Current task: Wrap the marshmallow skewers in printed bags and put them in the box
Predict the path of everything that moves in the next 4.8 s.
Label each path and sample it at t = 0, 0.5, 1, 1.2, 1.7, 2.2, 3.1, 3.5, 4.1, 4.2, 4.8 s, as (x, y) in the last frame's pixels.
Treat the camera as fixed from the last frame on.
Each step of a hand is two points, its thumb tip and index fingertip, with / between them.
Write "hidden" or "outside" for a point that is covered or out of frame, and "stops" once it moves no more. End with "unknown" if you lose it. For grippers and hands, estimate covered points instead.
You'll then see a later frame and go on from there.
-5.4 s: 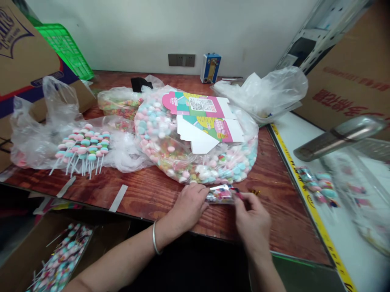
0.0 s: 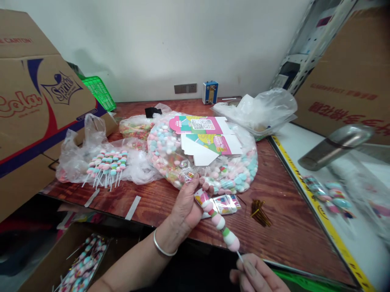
printed clear candy bag: (195, 186) (193, 184) (203, 187) (207, 190) (211, 193) (225, 202) (226, 202) (226, 203) (223, 205) (221, 200) (209, 185)
pastel marshmallow skewer: hidden hidden (217, 218) (218, 215) (220, 214) (227, 208) (227, 203) (226, 203) (223, 205) (221, 200) (209, 185)
left hand: (199, 173)/(199, 177) (200, 173)/(198, 177) (213, 181)/(209, 186) (217, 183)/(211, 188) (217, 182)/(217, 188) (230, 196)/(232, 198) (244, 218)/(252, 221) (235, 218)/(238, 222) (232, 220)/(233, 218) (233, 222)/(236, 220) (213, 197)/(214, 200)

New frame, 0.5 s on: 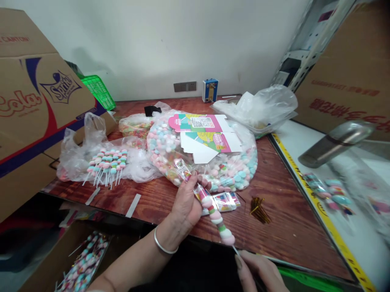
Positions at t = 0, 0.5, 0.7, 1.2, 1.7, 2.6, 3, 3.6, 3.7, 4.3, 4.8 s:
printed clear candy bag: (193, 182) (202, 184) (206, 188) (210, 190) (224, 199) (225, 200) (225, 200) (222, 202) (220, 197) (209, 183) (228, 198)
pastel marshmallow skewer: hidden (217, 215) (217, 212) (219, 211) (226, 205) (226, 200) (225, 200) (222, 202) (220, 197) (209, 183) (227, 198)
left hand: (199, 170)/(197, 174) (212, 178)/(208, 183) (216, 181)/(211, 186) (216, 180)/(217, 185) (229, 193)/(231, 195) (242, 214)/(251, 217) (234, 215)/(237, 219) (231, 217)/(232, 215) (232, 219)/(235, 216) (213, 194)/(213, 197) (210, 198)/(220, 197)

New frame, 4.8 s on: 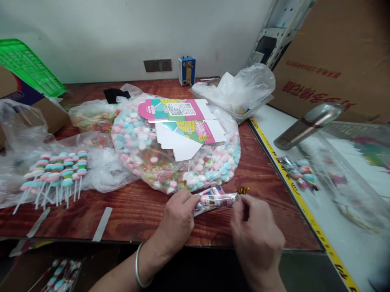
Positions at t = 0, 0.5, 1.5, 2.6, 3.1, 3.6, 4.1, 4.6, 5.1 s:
printed clear candy bag: (216, 200) (229, 198) (223, 188) (218, 212) outside hidden hidden hidden hidden
pastel marshmallow skewer: (215, 200) (228, 198) (223, 188) (219, 215) outside hidden hidden hidden hidden
gold twist tie: (233, 202) (210, 207) (210, 203) hidden hidden hidden hidden hidden hidden
printed clear candy bag: hidden hidden hidden hidden hidden (200, 205) (207, 198) (217, 199) (222, 202)
left hand: (196, 203)/(207, 200) (206, 206)/(214, 199) (207, 200)/(216, 196) (201, 207)/(227, 231) outside unknown
right hand: (237, 200)/(237, 197) (212, 211)/(210, 207) (211, 203)/(214, 199) (227, 218)/(224, 221) (208, 235)/(205, 234) (228, 221)/(227, 215) (209, 204)/(208, 204) (237, 199)/(238, 197) (244, 222)/(244, 216)

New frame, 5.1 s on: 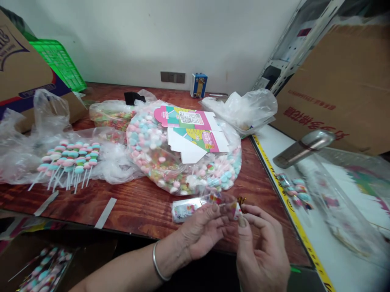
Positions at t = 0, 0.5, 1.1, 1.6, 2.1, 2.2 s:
printed clear candy bag: (222, 203) (215, 205) (206, 204) (200, 203) (99, 189) (81, 193)
left hand: (222, 209)/(229, 202) (216, 207)/(215, 197) (195, 192)/(193, 203) (201, 196)/(197, 201) (78, 181)/(87, 185) (57, 186)/(67, 189)
right hand: (241, 219)/(242, 216) (225, 218)/(225, 217) (234, 228)/(232, 211) (214, 214)/(210, 206) (115, 172)/(120, 169) (108, 171)/(112, 170)

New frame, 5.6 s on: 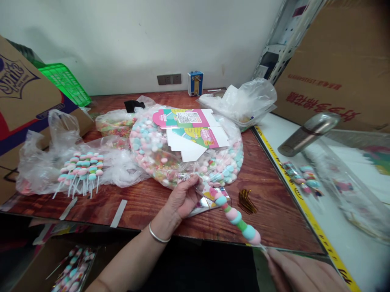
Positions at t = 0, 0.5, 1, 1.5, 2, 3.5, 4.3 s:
printed clear candy bag: (199, 187) (204, 191) (206, 190) (208, 185) (205, 185) (211, 189) (213, 189)
pastel marshmallow skewer: hidden hidden hidden (216, 199) (213, 199) (213, 192) (213, 189)
left hand: (198, 177)/(196, 177) (206, 175)/(208, 182) (207, 175)/(210, 180) (217, 183)/(222, 188) (216, 182)/(220, 186) (231, 199)/(237, 210) (228, 204)/(227, 204)

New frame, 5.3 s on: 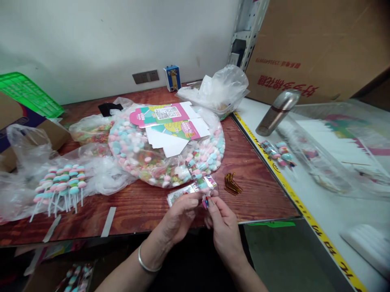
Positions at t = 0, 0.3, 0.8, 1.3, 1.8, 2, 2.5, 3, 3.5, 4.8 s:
printed clear candy bag: (200, 182) (196, 181) (175, 174) (191, 179) (208, 189) (209, 187) (204, 186) (216, 184) (209, 185) hidden
pastel marshmallow skewer: (200, 182) (196, 181) (175, 174) (190, 179) (207, 189) (208, 189) (204, 186) (215, 185) (208, 186) hidden
gold twist tie: hidden hidden hidden (221, 206) (195, 199) (194, 199) (196, 197) (201, 200) (196, 200) hidden
left hand: (203, 198)/(213, 193) (204, 201)/(212, 197) (186, 187)/(187, 190) (180, 187)/(185, 192) (190, 198)/(194, 200) (191, 200)/(197, 198) (199, 194)/(199, 194) (198, 204)/(204, 192) (194, 201)/(203, 203) unknown
right hand: (207, 200)/(203, 208) (204, 206)/(203, 219) (220, 206)/(218, 208) (224, 204)/(225, 212) (196, 203)/(195, 205) (197, 206)/(195, 209) (198, 198)/(198, 194) (199, 199)/(197, 198) (196, 202)/(199, 209) unknown

